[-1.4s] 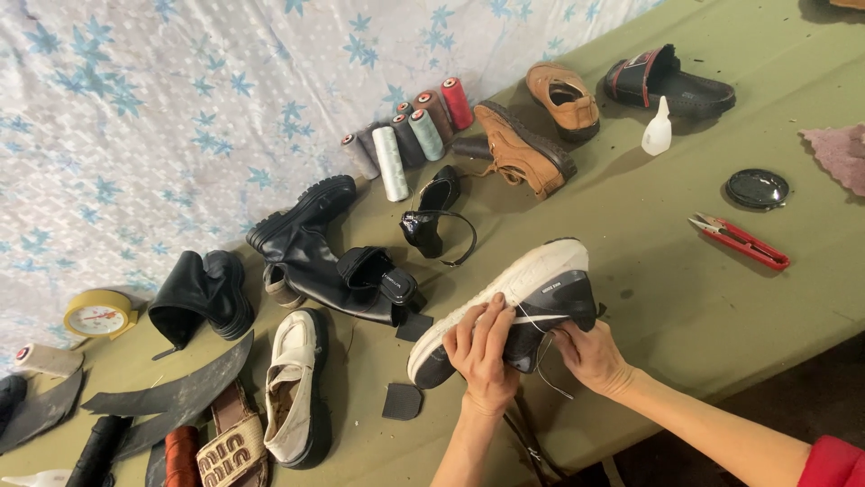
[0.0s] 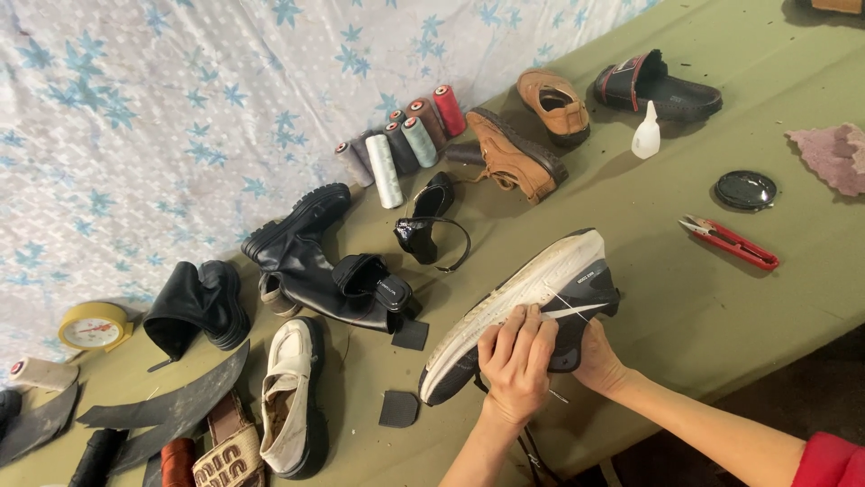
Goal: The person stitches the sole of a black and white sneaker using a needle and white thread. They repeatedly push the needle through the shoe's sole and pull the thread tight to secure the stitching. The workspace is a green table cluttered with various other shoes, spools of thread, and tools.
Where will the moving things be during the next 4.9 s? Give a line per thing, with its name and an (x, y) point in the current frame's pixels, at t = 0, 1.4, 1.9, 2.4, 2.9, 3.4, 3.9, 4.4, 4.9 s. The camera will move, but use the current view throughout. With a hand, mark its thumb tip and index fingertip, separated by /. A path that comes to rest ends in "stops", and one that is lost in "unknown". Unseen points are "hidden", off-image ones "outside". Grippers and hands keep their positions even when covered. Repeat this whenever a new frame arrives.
black and white sneaker: (516, 306) (482, 291) (481, 296) (482, 294) (482, 294) (482, 298) (487, 295) (489, 292) (488, 299)
white thread: (574, 313) (541, 320) (535, 334) (534, 330) (535, 333) (526, 341) (542, 375) stops
left hand: (533, 335)/(550, 325) (480, 271)/(477, 261) (481, 273)/(481, 265) (484, 269)/(483, 260) (484, 269)/(482, 259) (474, 284)/(474, 272) (496, 299)/(500, 290) (494, 299)/(505, 288) (487, 309)/(497, 292)
right hand: (561, 330)/(557, 322) (518, 266)/(516, 270) (515, 283)/(511, 271) (516, 284)/(510, 270) (515, 285)/(512, 278) (507, 292)/(506, 284) (514, 311)/(510, 313) (503, 302)/(502, 310) (518, 309)/(514, 314)

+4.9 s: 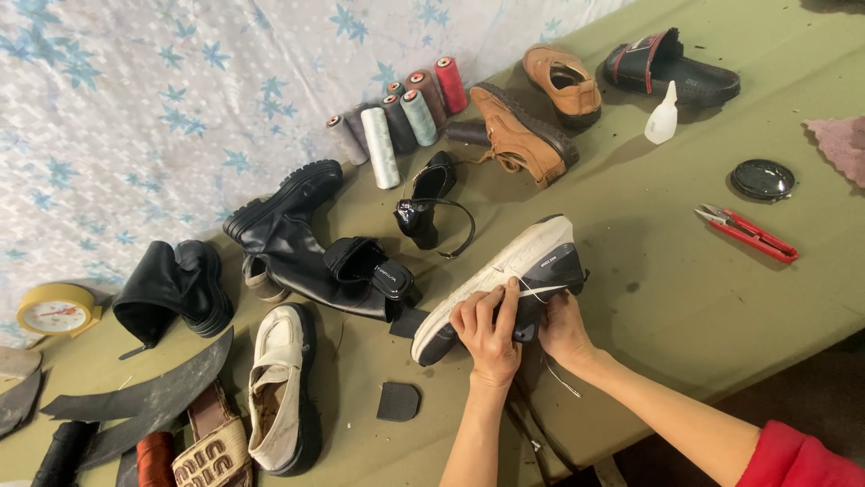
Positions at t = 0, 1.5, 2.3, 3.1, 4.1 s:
left hand: (506, 301)/(517, 283) (508, 302)/(518, 285) (486, 295)/(495, 273) (490, 275)/(500, 258) (497, 267)/(502, 254)
right hand: (531, 300)/(527, 305) (515, 298)/(518, 303) (531, 303)/(529, 298) (533, 301)/(531, 288) (534, 301)/(529, 286)

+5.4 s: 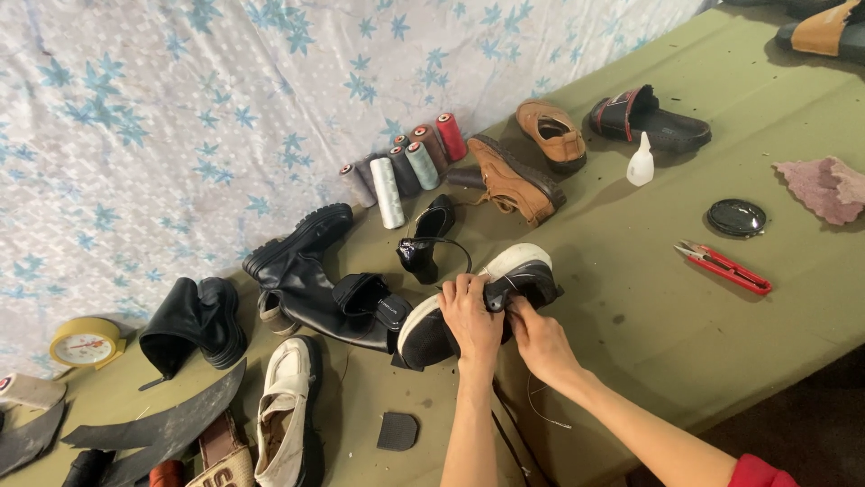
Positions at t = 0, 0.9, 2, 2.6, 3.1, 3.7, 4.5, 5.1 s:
black and white sneaker: (488, 300) (484, 300) (490, 313) (508, 313) (505, 314) stops
white thread: (531, 392) (530, 379) (545, 402) (543, 401) (543, 401) (542, 400) (543, 400) (549, 410)
left hand: (487, 297)/(489, 286) (485, 297)/(485, 281) (478, 327)/(484, 299) (512, 318)/(511, 311) (507, 318)/(510, 310) (506, 318)/(509, 312) (489, 313)/(498, 301) (503, 312)/(503, 294)
right hand: (514, 320)/(507, 303) (514, 306)/(506, 299) (522, 340)/(519, 327) (535, 340)/(523, 334) (525, 340)/(525, 330) (533, 343)/(532, 345) (530, 346)/(531, 336) (521, 341)/(526, 321)

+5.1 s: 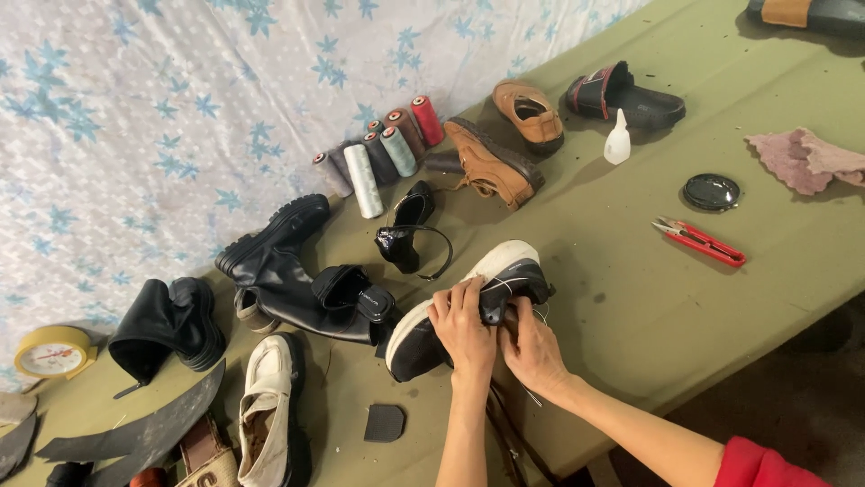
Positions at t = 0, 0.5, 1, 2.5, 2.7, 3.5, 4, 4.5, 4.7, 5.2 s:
black and white sneaker: (480, 304) (469, 298) (462, 294) (462, 294) (459, 294) (455, 294) (464, 312) stops
white thread: (532, 395) (526, 388) (520, 373) (517, 371) (516, 372) (519, 357) stops
wooden-handled stitching awl: hidden hidden hidden hidden hidden (496, 291) (513, 307) (503, 306) (500, 304) (497, 301)
left hand: (483, 299)/(481, 281) (471, 291)/(472, 274) (464, 289)/(465, 270) (457, 296)/(460, 274) (457, 295)/(458, 272) (454, 278)/(448, 266) (455, 299)/(455, 286) (460, 309)/(455, 289) stops
right hand: (502, 328)/(506, 307) (494, 319)/(495, 298) (486, 306)/(491, 282) (490, 298)/(488, 281) (489, 300)/(487, 274) (501, 303)/(497, 291) (522, 319)/(517, 308) (512, 318)/(508, 308) (511, 314)/(505, 304) (509, 312)/(500, 301)

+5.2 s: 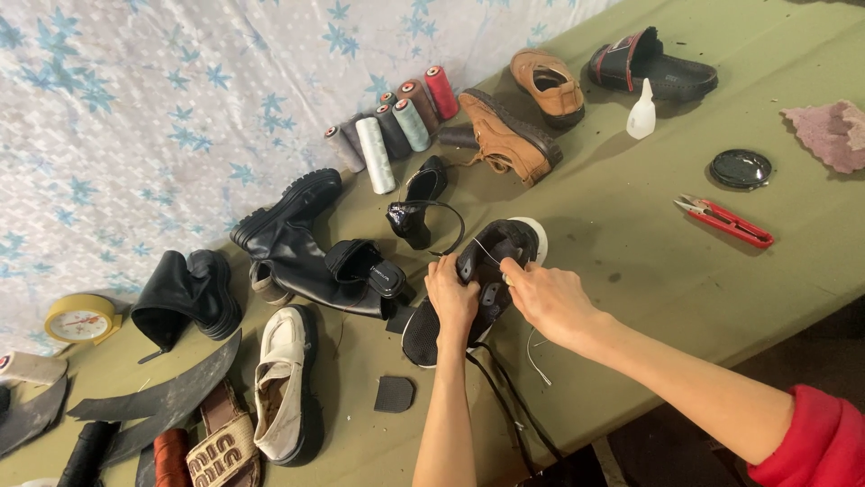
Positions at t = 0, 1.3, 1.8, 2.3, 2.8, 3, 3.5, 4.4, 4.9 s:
white thread: (530, 338) (532, 337) (533, 342) (537, 324) (540, 309) (538, 324) (541, 323) (545, 320) (532, 338)
right hand: (520, 289)/(511, 278) (506, 280)/(498, 269) (510, 293)/(494, 268) (495, 279)/(494, 269) (494, 268)/(499, 263) (507, 284)/(495, 269) (503, 279)/(501, 268) (501, 275)/(507, 265) (497, 282)/(505, 275)

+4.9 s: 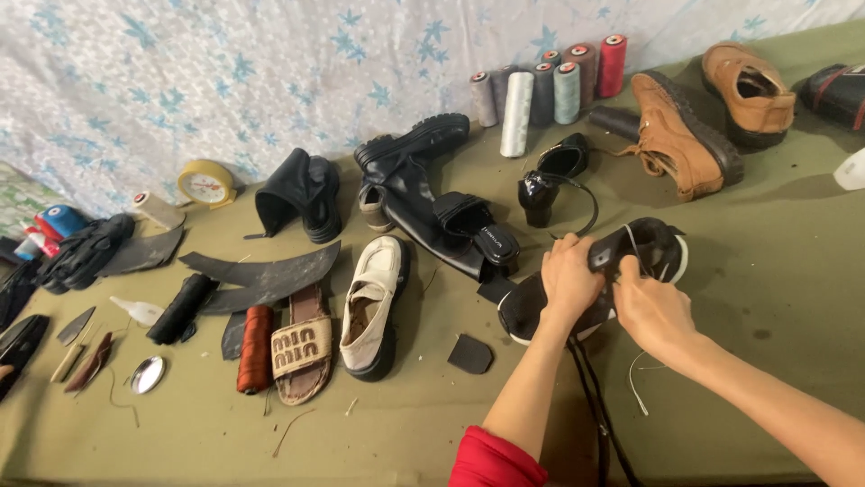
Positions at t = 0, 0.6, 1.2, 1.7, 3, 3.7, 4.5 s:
black and white sneaker: (599, 281) (625, 289) (622, 297) (622, 297) (617, 292) (619, 284) (617, 273)
white thread: (637, 360) (632, 384) (640, 307) (655, 312) (644, 305) (629, 283) (664, 277)
left hand: (590, 274)/(595, 255) (637, 286)/(653, 272) (621, 318)/(638, 303) (635, 329)/(641, 318) (653, 304)/(637, 316) (637, 277)/(618, 258) (635, 247)/(626, 242)
right hand: (619, 289)/(629, 286) (643, 324)/(660, 312) (631, 329)/(646, 312) (621, 331)/(631, 316) (630, 330)/(637, 311) (630, 327)/(645, 311) (687, 316)/(688, 280)

